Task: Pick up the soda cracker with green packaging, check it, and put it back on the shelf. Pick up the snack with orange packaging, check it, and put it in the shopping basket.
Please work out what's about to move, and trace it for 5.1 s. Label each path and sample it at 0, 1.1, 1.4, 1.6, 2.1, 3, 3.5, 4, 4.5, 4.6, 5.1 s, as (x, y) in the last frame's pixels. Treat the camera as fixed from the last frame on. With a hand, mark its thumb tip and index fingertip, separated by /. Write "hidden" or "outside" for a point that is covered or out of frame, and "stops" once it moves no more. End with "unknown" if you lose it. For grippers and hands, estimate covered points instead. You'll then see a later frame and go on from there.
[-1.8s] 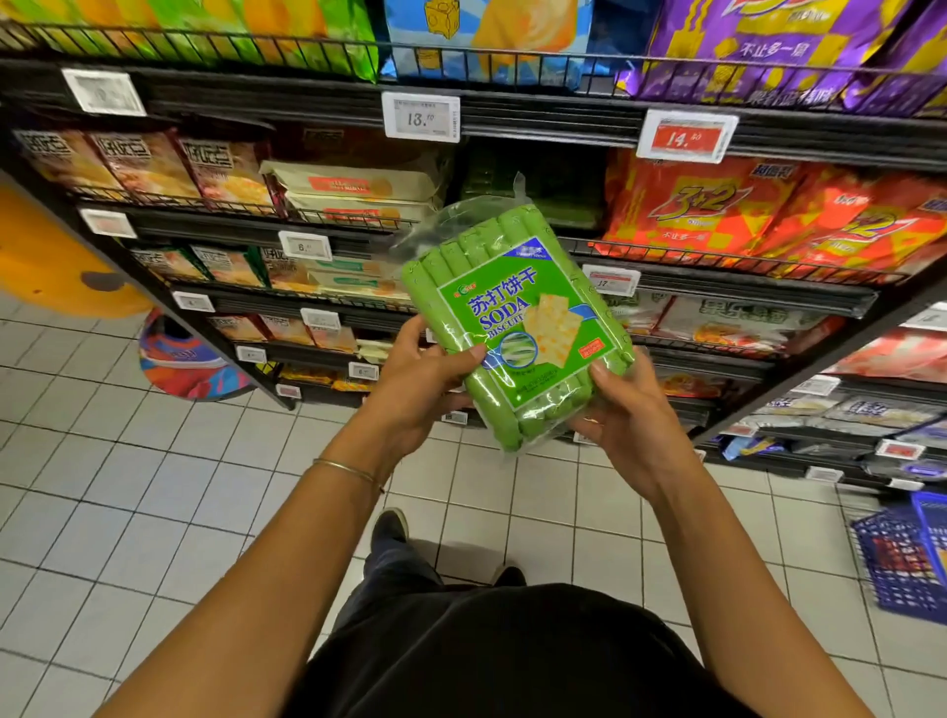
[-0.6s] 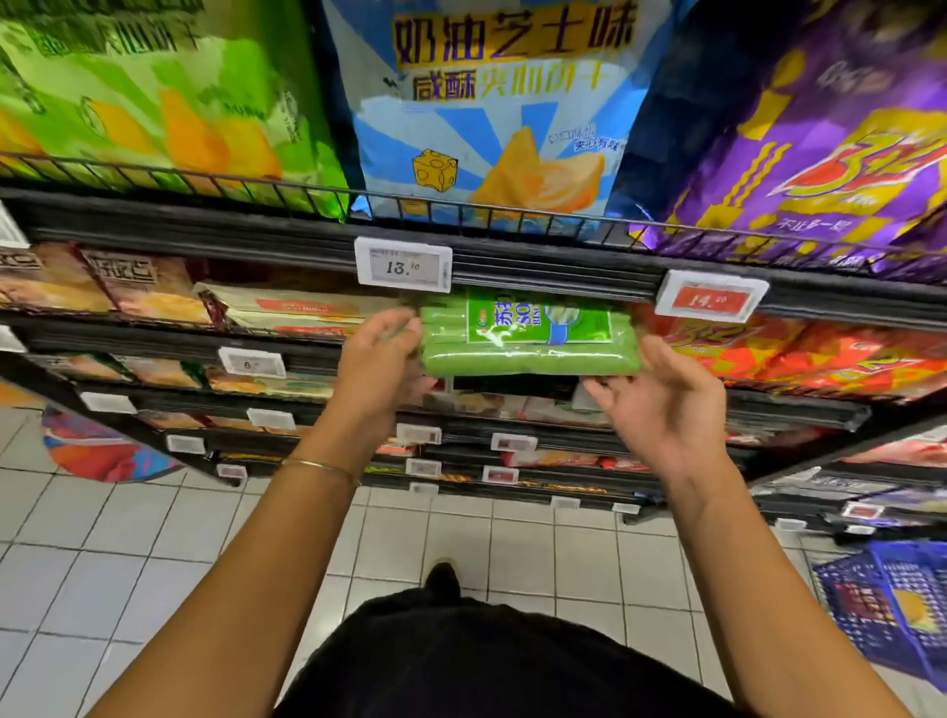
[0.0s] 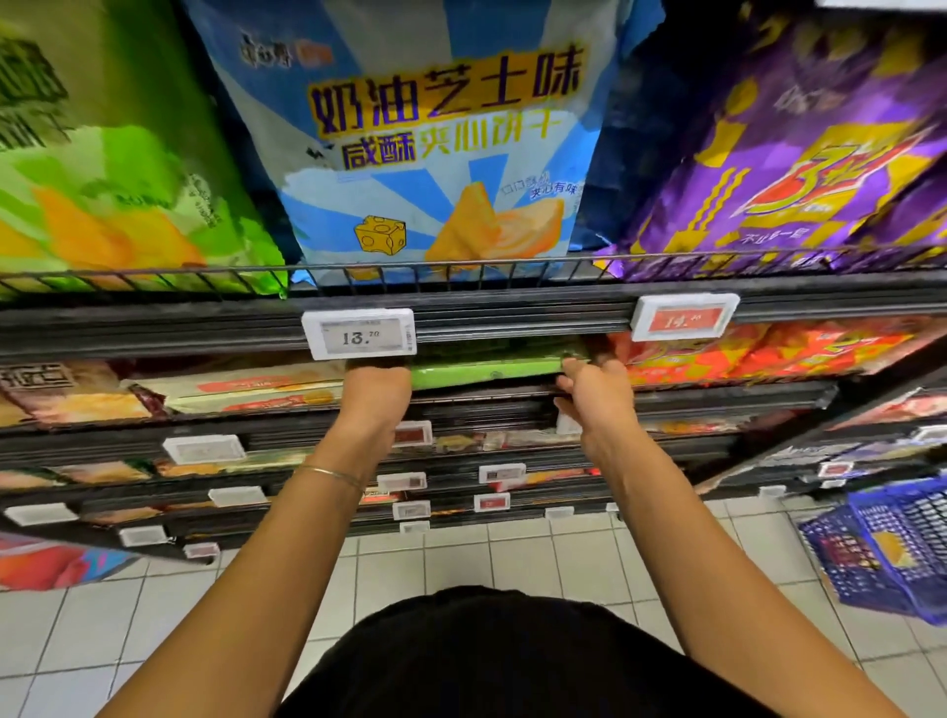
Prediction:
orange 3+2 biscuit pack: (684, 355) (684, 355) (684, 355) (684, 355) (684, 355) (695, 354) (703, 353) (716, 355) (723, 362) (716, 373) (691, 447)
left hand: (399, 379)/(403, 372) (414, 355)/(400, 394) (397, 349)/(406, 370) (408, 358)/(411, 379) (508, 392)/(437, 368) (678, 355)/(625, 339) (686, 380)/(657, 358) (690, 381)/(653, 329) (672, 375)/(637, 325) (658, 377)/(611, 338) (623, 440)/(611, 431)
right hand: (567, 364)/(570, 357) (564, 364)/(577, 357) (571, 352)/(581, 337) (569, 363)/(583, 341) (699, 391)/(696, 371) (742, 363)/(741, 336) (750, 364)/(739, 344) (796, 357)/(766, 325) (813, 361)/(790, 338) (813, 365)/(794, 322) (770, 430)/(756, 392)

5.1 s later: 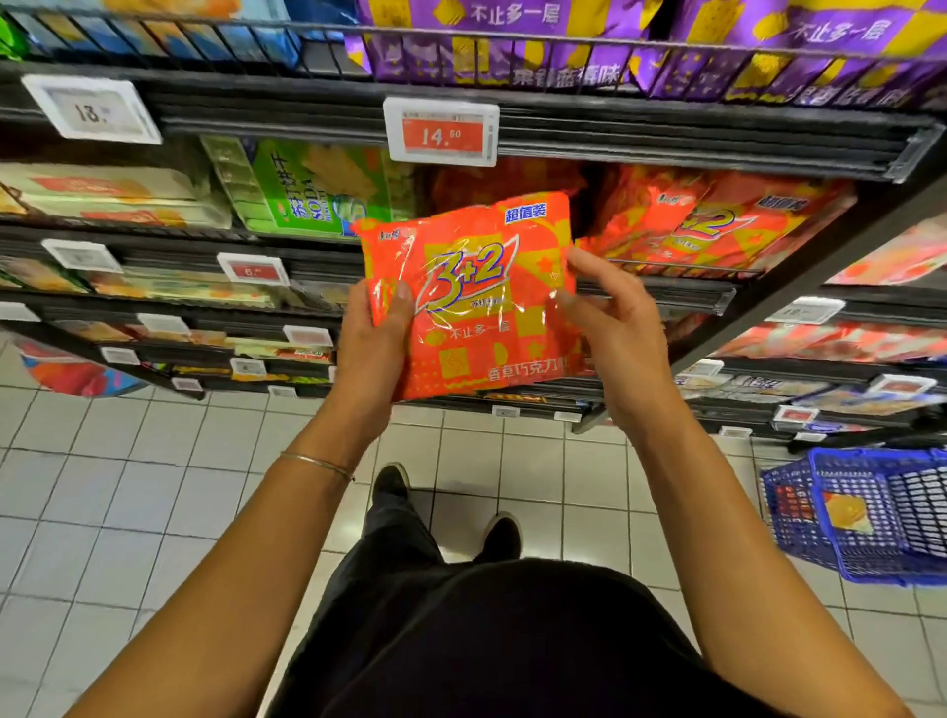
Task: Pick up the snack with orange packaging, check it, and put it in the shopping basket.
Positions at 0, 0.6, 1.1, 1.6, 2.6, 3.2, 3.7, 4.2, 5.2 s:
orange 3+2 biscuit pack: (473, 299) (423, 369) (342, 410) (291, 464) (305, 478) (274, 462) (248, 462) (247, 471) (208, 461)
left hand: (402, 281)/(401, 274) (353, 368)/(370, 354) (258, 371)/(320, 372) (166, 398)/(273, 422) (208, 450)/(249, 442) (143, 419)/(194, 417) (131, 424)/(175, 416) (148, 436)/(104, 365) (114, 401)/(187, 396)
right hand: (559, 293)/(564, 253) (491, 350)/(491, 330) (432, 374)/(437, 358) (417, 415)/(406, 431) (440, 459)/(411, 485) (417, 442)/(401, 470) (373, 441)/(373, 446) (377, 431)/(382, 371) (316, 414)/(316, 404)

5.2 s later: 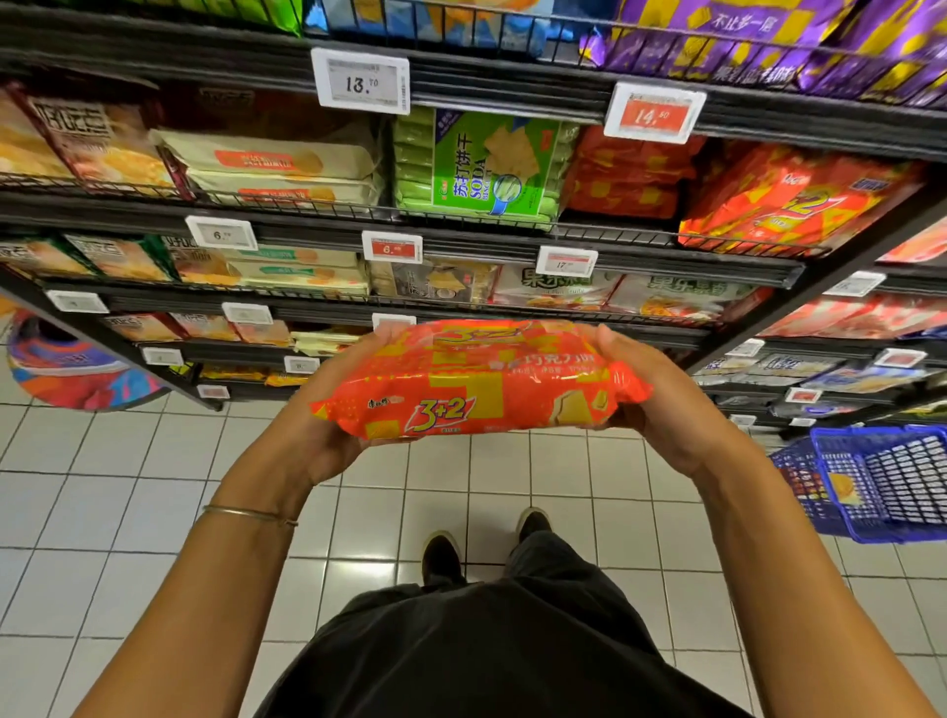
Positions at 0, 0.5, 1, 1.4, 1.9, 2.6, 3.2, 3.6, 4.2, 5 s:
orange 3+2 biscuit pack: (481, 379) (569, 7) outside outside outside outside outside outside outside (862, 175)
left hand: (395, 329)/(418, 338) outside unknown
right hand: (596, 327)/(558, 333) (745, 17)/outside outside outside outside outside outside outside outside outside

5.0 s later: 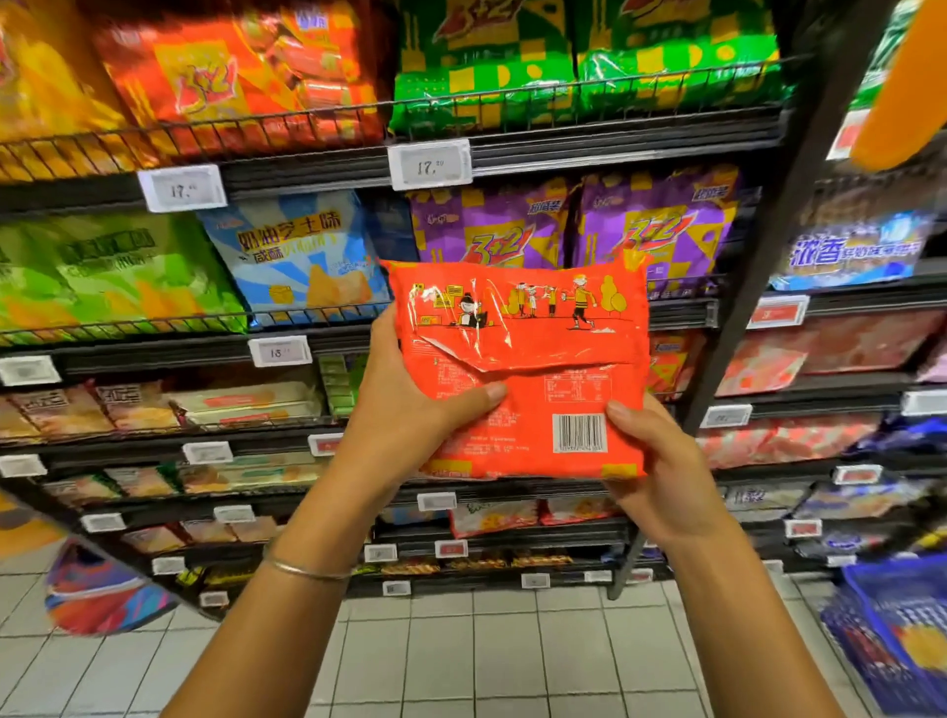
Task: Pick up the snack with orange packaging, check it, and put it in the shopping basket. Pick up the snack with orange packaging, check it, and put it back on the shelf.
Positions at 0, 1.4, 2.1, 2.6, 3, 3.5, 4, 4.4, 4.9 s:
orange 3+2 biscuit pack: (521, 370) outside outside (946, 649) (930, 653) stops
orange 3+2 biscuit pack: (669, 364) (669, 364) (669, 364) (669, 364) (669, 364) (669, 364) (669, 364) (633, 366) (619, 369)
left hand: (507, 394)/(427, 303) outside outside/(931, 590) (925, 637)/(937, 628) outside outside (734, 466)/(719, 460) (612, 371)/(558, 363) (591, 360)/(569, 365)
right hand: (601, 412)/(579, 374) outside outside outside outside outside (882, 470)/(854, 473) (730, 405)/(706, 415) (650, 368)/(624, 391)

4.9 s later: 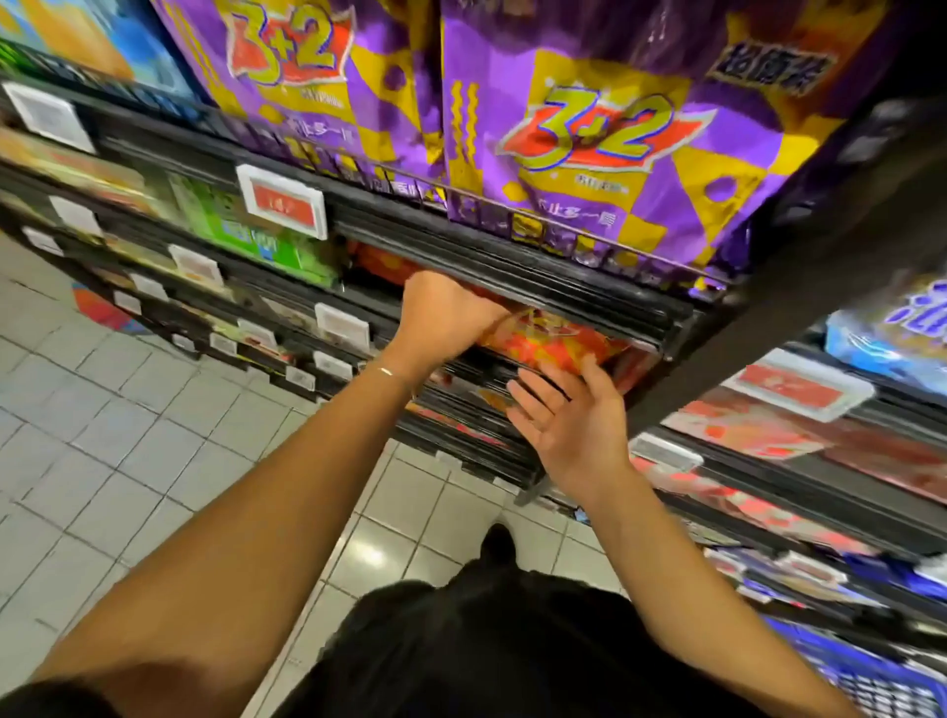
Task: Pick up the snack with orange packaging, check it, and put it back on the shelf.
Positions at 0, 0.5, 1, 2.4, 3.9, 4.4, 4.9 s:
orange 3+2 biscuit pack: (545, 338) (506, 324) (388, 350) (211, 449) (245, 423) (245, 427) (232, 389)
left hand: (503, 309)/(483, 300) (485, 322)/(446, 318) (334, 318)/(320, 261) (61, 332)/(203, 394) (177, 361)/(235, 345) (141, 330)/(210, 352) (176, 423)/(226, 436)
right hand: (582, 358)/(538, 367) (590, 347)/(549, 358) (437, 414)/(475, 360) (229, 435)/(265, 417) (326, 386)/(227, 410) (304, 419)/(319, 406) (225, 436)/(264, 400)

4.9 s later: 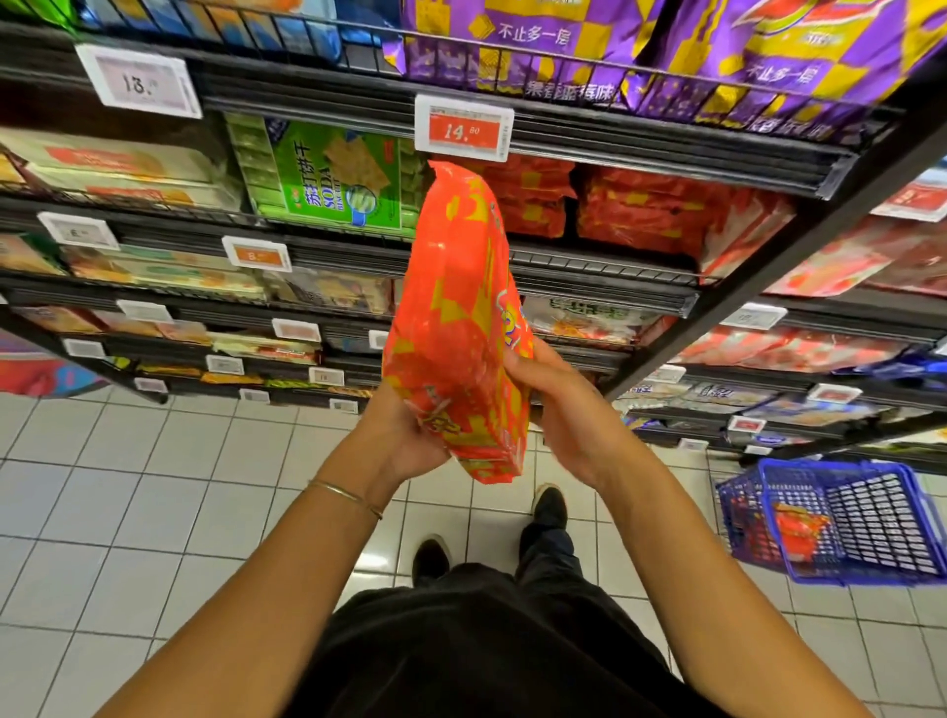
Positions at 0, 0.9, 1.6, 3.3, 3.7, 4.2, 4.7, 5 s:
orange 3+2 biscuit pack: (460, 323) (492, 351) (507, 323) (466, 359) (469, 367) (494, 338) (497, 356) (518, 352)
left hand: (466, 348)/(500, 355) (446, 358)/(427, 322) (458, 369)/(417, 299) (371, 288)/(418, 316) (396, 323)/(438, 340) (447, 386)/(431, 312) (440, 331)/(442, 323) (441, 315)/(467, 326)
right hand: (492, 358)/(482, 330) (547, 360)/(527, 336) (544, 387)/(567, 337) (565, 310)/(531, 325) (570, 310)/(537, 336) (567, 383)/(573, 316) (597, 337)/(579, 298) (614, 312)/(589, 299)

